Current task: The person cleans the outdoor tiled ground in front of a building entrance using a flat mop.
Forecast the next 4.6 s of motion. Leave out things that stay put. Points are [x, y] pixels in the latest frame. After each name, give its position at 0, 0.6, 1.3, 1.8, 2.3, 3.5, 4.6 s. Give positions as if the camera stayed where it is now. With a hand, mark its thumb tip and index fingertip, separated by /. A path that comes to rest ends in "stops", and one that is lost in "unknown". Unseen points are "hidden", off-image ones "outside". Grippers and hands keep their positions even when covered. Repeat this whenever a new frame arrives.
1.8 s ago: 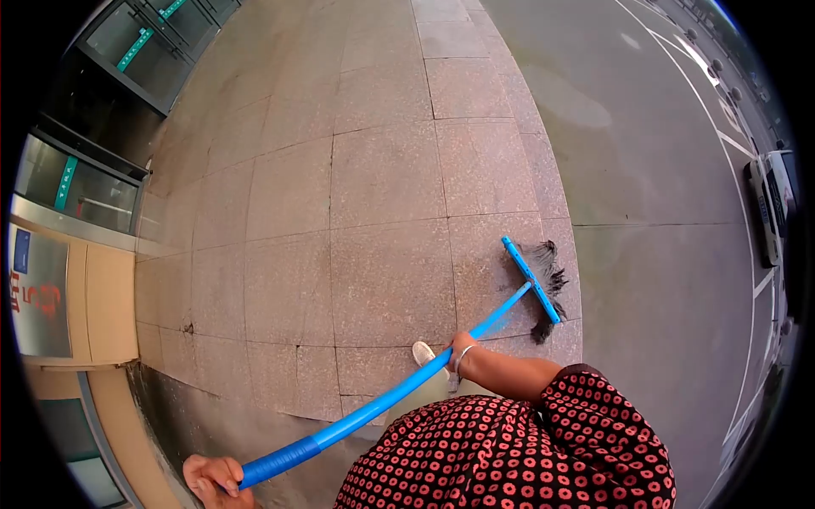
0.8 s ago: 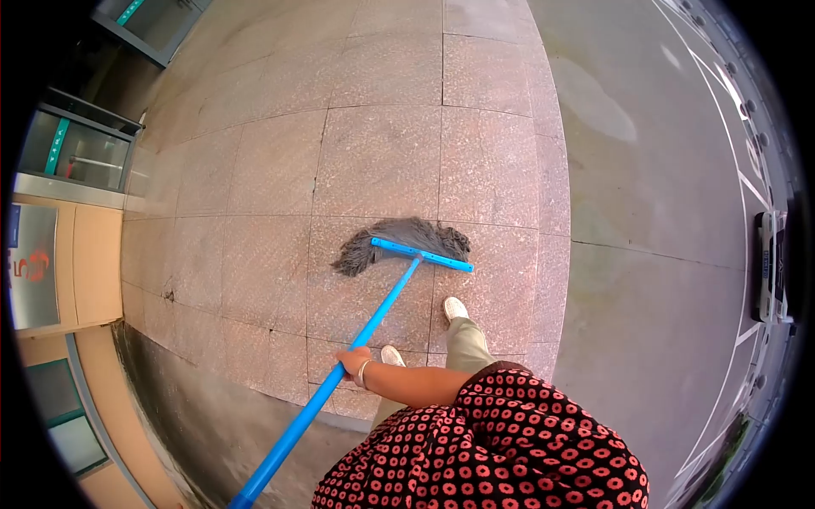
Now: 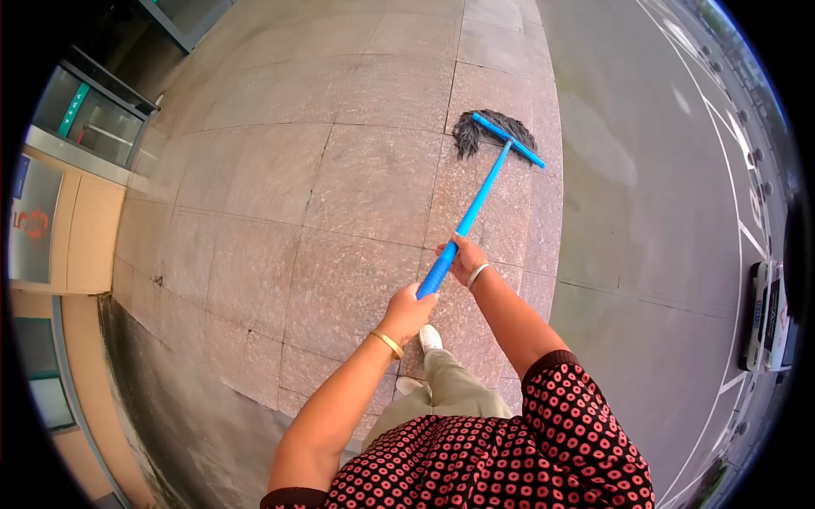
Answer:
blue-handled flat mop with gray strings: [479, 201] [352, 377] [345, 263] [383, 73] [381, 126] [502, 38] [479, 39]
left hand: [434, 304]/[431, 298] outside [318, 454]/[308, 441] [389, 127]/[379, 123] [318, 306]/[311, 273] [482, 58]/[474, 61] outside
right hand: [452, 237]/[447, 243] [347, 405]/[350, 408] [349, 304]/[351, 307] [475, 187]/[474, 190] [411, 200]/[409, 211] [492, 63]/[491, 67] [440, 65]/[438, 68]

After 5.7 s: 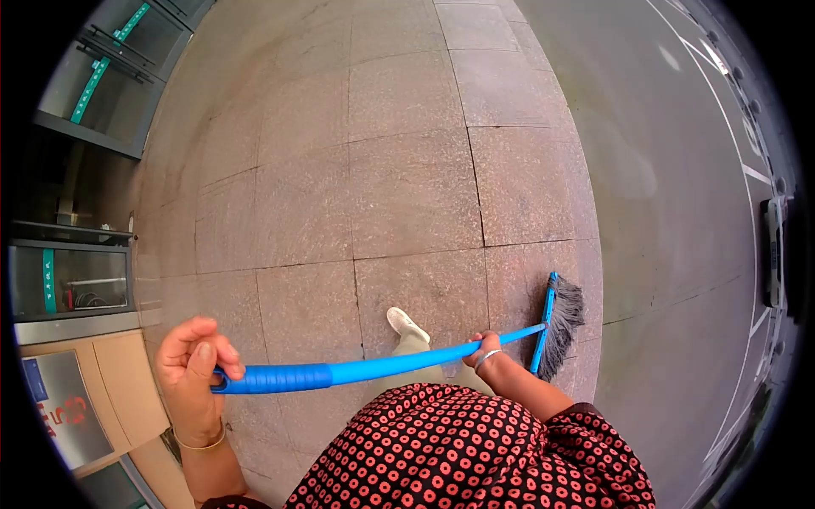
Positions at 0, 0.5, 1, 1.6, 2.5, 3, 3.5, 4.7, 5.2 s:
blue-handled flat mop with gray strings: [452, 352] [287, 266] [320, 150] [409, 27] [308, 191] [270, 231] [241, 267] [294, 179] [428, 295]
left hand: [202, 341]/[206, 320] [158, 465]/[164, 458] [153, 284]/[168, 297] [384, 68]/[383, 65] [252, 354]/[240, 342] unknown
right hand: [480, 332]/[480, 335] [300, 313]/[300, 316] [324, 203]/[326, 205] [463, 113]/[462, 120] [352, 206]/[353, 209] unknown

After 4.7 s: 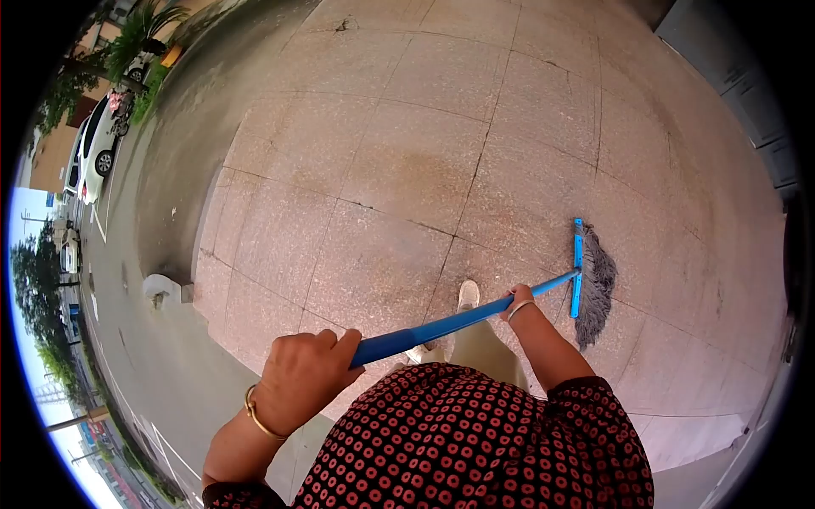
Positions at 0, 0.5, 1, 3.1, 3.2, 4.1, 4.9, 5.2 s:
blue-handled flat mop with gray strings: [490, 309] [331, 370] [312, 338] hidden [304, 281] [195, 217] [291, 160] [334, 140]
left hand: [356, 367]/[344, 352] outside outside/[306, 507] unknown
right hand: [512, 289]/[512, 291] [330, 397]/[335, 401] [337, 383]/[343, 384] unknown

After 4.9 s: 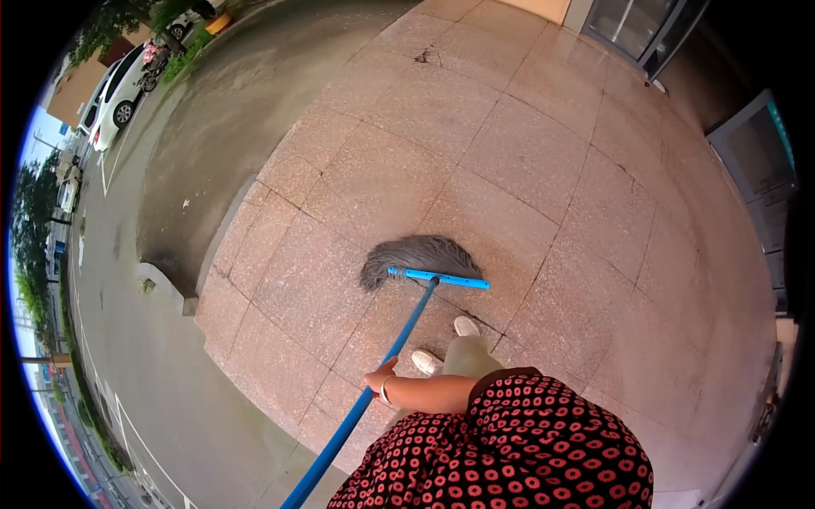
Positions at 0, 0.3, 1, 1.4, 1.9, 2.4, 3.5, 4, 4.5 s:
blue-handled flat mop with gray strings: [439, 314] [491, 300] [629, 122] [621, 115] [503, 214] [507, 143] [503, 38] [551, 68] [588, 97]

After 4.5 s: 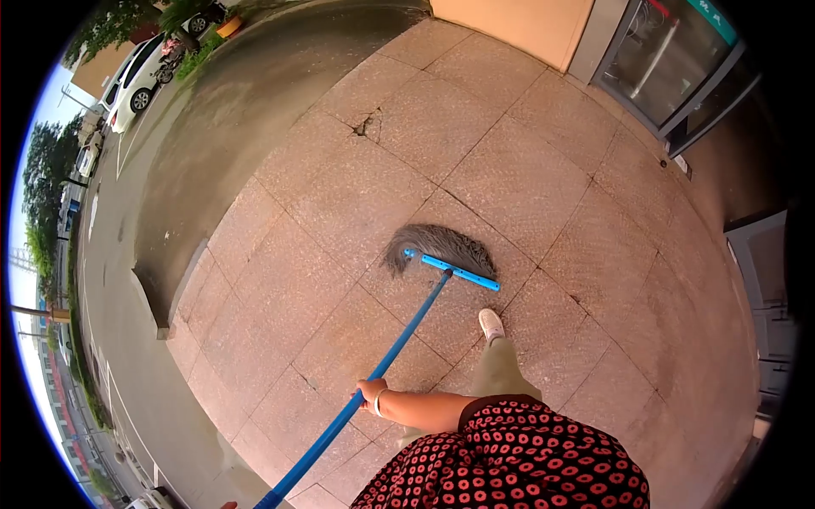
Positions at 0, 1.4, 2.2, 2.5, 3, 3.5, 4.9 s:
blue-handled flat mop with gray strings: [405, 336] [495, 146] [435, 48] [401, 41] [359, 85] [337, 70] [397, 64]
left hand: [244, 501]/[240, 495] [369, 201]/[356, 204] [353, 42]/[342, 47] [356, 52]/[347, 59] [369, 108]/[367, 127] [346, 84]/[338, 95] [271, 76]/[266, 75]
right hand: [368, 371]/[369, 373] [466, 199]/[465, 207] [434, 95]/[434, 99] [405, 86]/[406, 87] [369, 134]/[371, 132] [347, 98]/[348, 98] [366, 110]/[368, 112]

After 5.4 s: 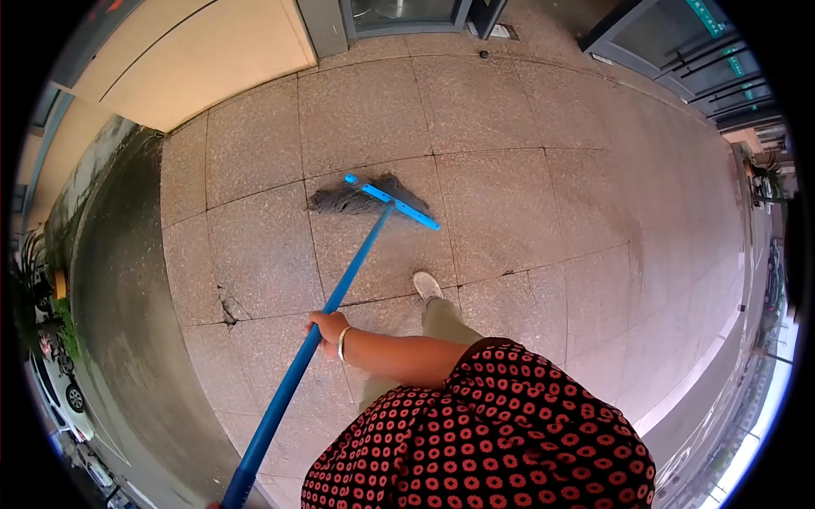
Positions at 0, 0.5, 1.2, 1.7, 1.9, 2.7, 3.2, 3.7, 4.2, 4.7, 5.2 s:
blue-handled flat mop with gray strings: [375, 338] [558, 262] [433, 290] [546, 324] [571, 331] [627, 394] [573, 414] [515, 429] [621, 448] [574, 478] hidden

